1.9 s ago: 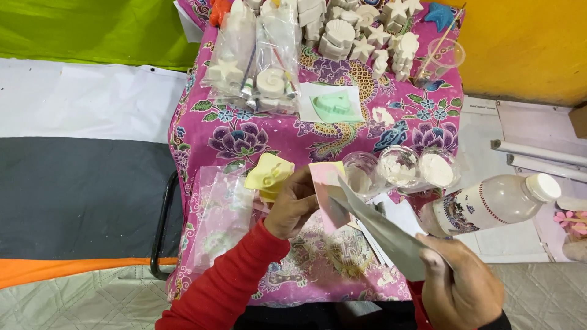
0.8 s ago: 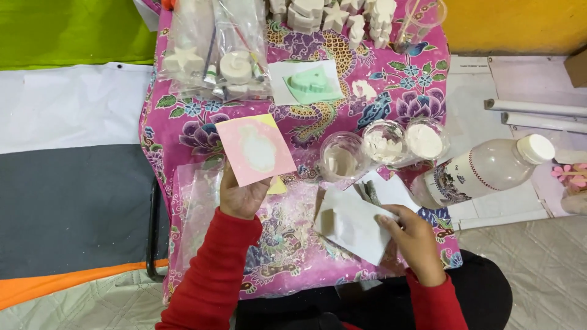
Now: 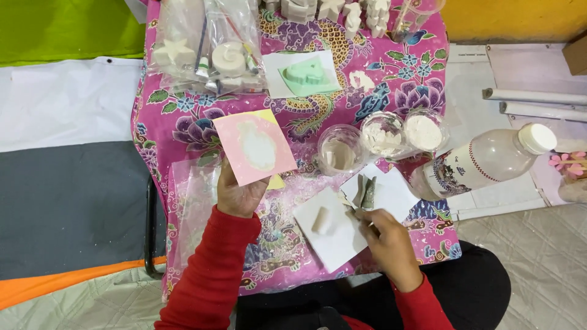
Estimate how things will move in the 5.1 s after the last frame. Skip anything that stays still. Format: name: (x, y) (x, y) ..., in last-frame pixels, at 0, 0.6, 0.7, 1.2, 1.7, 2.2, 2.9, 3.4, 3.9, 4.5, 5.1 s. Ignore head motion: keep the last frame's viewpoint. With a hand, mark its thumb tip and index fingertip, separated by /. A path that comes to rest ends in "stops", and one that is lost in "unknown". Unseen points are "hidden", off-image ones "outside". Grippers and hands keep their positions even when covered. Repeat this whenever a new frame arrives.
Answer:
pink silicone mold with plaster: (255, 147) (270, 150) (274, 151) (268, 145) (267, 145) (274, 147) (290, 170) (327, 211) (323, 223) (319, 210) (319, 207)
wooden popsicle stick: (352, 205) (365, 200) (368, 199) (381, 194) (352, 171) (347, 166) (399, 197) (405, 201) hidden hidden (361, 192)
left hand: (231, 159)/(241, 129) (262, 176)/(254, 132) (258, 163)/(261, 133) (242, 151)/(252, 130) (242, 152)/(252, 129) (249, 155)/(258, 131) (261, 165)/(280, 150) (314, 192)/(339, 191) (317, 206)/(335, 207) (308, 190)/(331, 192) (305, 186)/(329, 187)
right hand: (359, 225)/(356, 216) (341, 203)/(346, 199) (346, 201)/(354, 200) (372, 189)/(375, 181) (341, 164)/(346, 160) (337, 168)/(349, 155) (395, 187)/(385, 195) (386, 208)/(382, 210) (347, 234)/(342, 240) (360, 209)/(352, 212) (359, 210)/(355, 194)

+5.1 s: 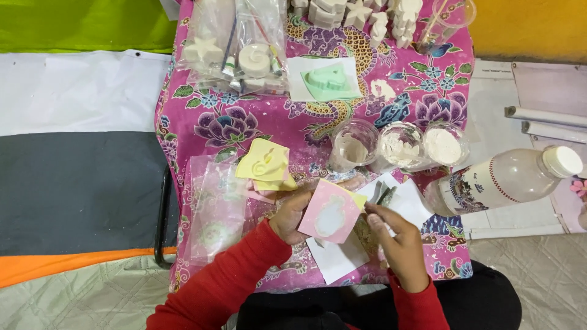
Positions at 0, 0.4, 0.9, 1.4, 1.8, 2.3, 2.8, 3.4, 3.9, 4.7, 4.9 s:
pink silicone mold with plaster: (331, 213) (341, 213) (331, 204) (329, 203) (326, 199) (325, 200) (325, 201) (325, 200) (338, 200) (371, 194) (368, 199)
wooden popsicle stick: (375, 203) (395, 202) (355, 207) (343, 205) (335, 210) (341, 205) (333, 208) (328, 211) (369, 203) (393, 207) (390, 198)
left hand: (319, 191)/(343, 194) (330, 198)/(349, 195) (327, 189)/(346, 191) (326, 191)/(344, 193) (324, 190)/(342, 191) (324, 188)/(341, 189) (322, 187)/(339, 186) (321, 185)/(337, 185) (332, 186)/(347, 187) (369, 182)/(382, 186) (367, 182)/(376, 190)
right hand: (371, 219)/(368, 204) (407, 220)/(400, 215) (365, 225)/(363, 205) (351, 226)/(349, 208) (346, 229)/(344, 211) (351, 228)/(349, 211) (349, 226)/(344, 208) (346, 228)/(338, 213) (383, 222)/(381, 209) (404, 218)/(402, 218) (397, 212)/(396, 198)

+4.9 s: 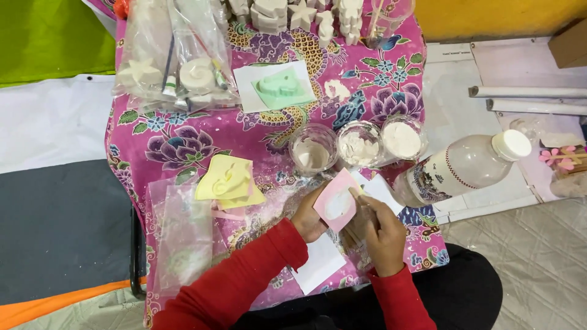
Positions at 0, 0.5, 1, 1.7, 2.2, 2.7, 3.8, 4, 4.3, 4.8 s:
wooden popsicle stick: (358, 197) (346, 206) (352, 203) (342, 207) (348, 197) (338, 208) (346, 209) (349, 208) (350, 207) (340, 212)
right hand: (367, 211)/(364, 197) (357, 219)/(353, 205) (358, 216)/(355, 204) (351, 219)/(347, 206) (353, 210)/(348, 201) (352, 217)/(345, 206) (354, 221)/(351, 209) (354, 221)/(352, 208) (355, 220)/(354, 206) (347, 223)/(345, 211)

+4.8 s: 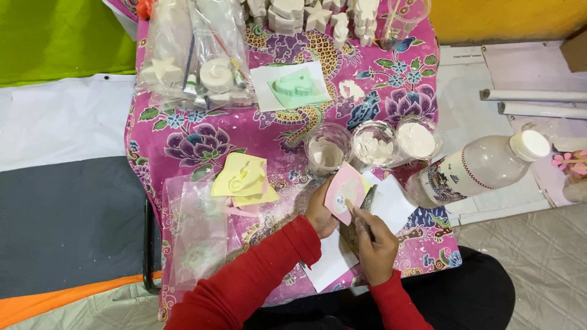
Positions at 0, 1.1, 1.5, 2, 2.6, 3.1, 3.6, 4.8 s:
pink silicone mold with plaster: (347, 193) (351, 197) (348, 193) (345, 192) (346, 194) (351, 197) stops
wooden popsicle stick: (352, 211) (358, 199) (354, 206) (355, 207) (355, 211) (352, 215) (358, 207) (366, 203)
left hand: (342, 182)/(354, 189) (346, 182)/(356, 189) (340, 178)/(353, 183) (346, 190)/(341, 171) (336, 184)/(343, 170) (344, 184)/(354, 179) (349, 184)/(361, 188) (343, 181)/(356, 183)
right hand: (359, 222)/(358, 209) (369, 213)/(360, 206) (361, 217)/(360, 205) (358, 219)/(360, 206) (356, 221)/(359, 208) (357, 224)/(356, 212) (366, 219)/(360, 211) (372, 211)/(369, 198)

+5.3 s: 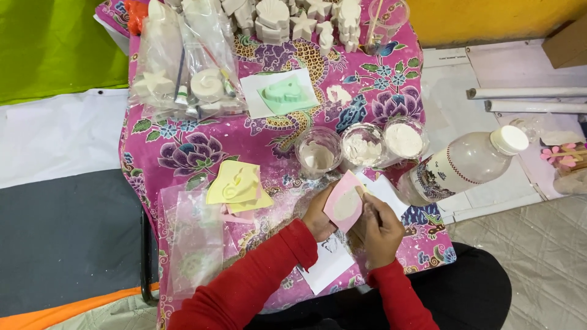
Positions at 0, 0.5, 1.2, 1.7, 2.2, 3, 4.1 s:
wooden popsicle stick: (362, 196) (356, 204) (364, 197) (349, 209) (362, 200) (359, 196) (342, 216)
left hand: (342, 185)/(352, 189) (339, 182)/(350, 186) (343, 183)/(352, 187) (336, 188)/(349, 188) (335, 182)/(349, 186) (334, 188)/(346, 185) (332, 185)/(341, 180)
right hand: (364, 209)/(364, 199) (363, 215)/(362, 205) (364, 211)/(364, 200) (358, 213)/(353, 206) (367, 212)/(366, 204) (362, 204)/(360, 197) (347, 224)/(348, 214)

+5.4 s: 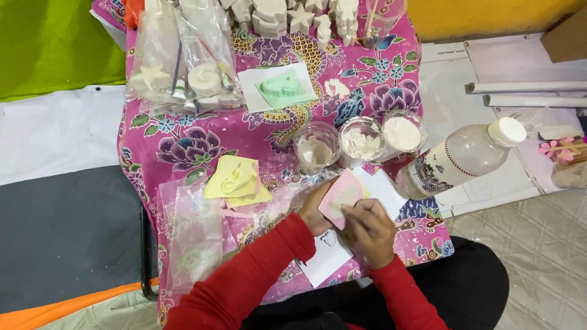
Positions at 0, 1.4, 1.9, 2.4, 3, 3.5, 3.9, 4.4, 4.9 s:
pink silicone mold with plaster: (342, 198) (340, 195) (342, 195) (344, 198) (342, 195) (314, 214) (315, 213) (327, 205) (327, 206)
wooden popsicle stick: (347, 210) (349, 201) (338, 214) (353, 196) (377, 211) (355, 202) hidden hidden hidden
left hand: (336, 183)/(350, 182) (337, 181)/(349, 187) (338, 181)/(351, 185) (337, 183)/(349, 185) (336, 177)/(355, 183) (310, 191)/(321, 199) (283, 186)/(311, 195) (302, 200)/(300, 201) (301, 200)/(299, 204)
right hand: (349, 212)/(345, 208) (354, 214)/(350, 206) (348, 218)/(345, 213) (359, 205)/(356, 199) (381, 219)/(381, 205) (364, 222)/(361, 210) (342, 209)/(341, 202) (354, 210)/(354, 202) (353, 209)/(353, 201)

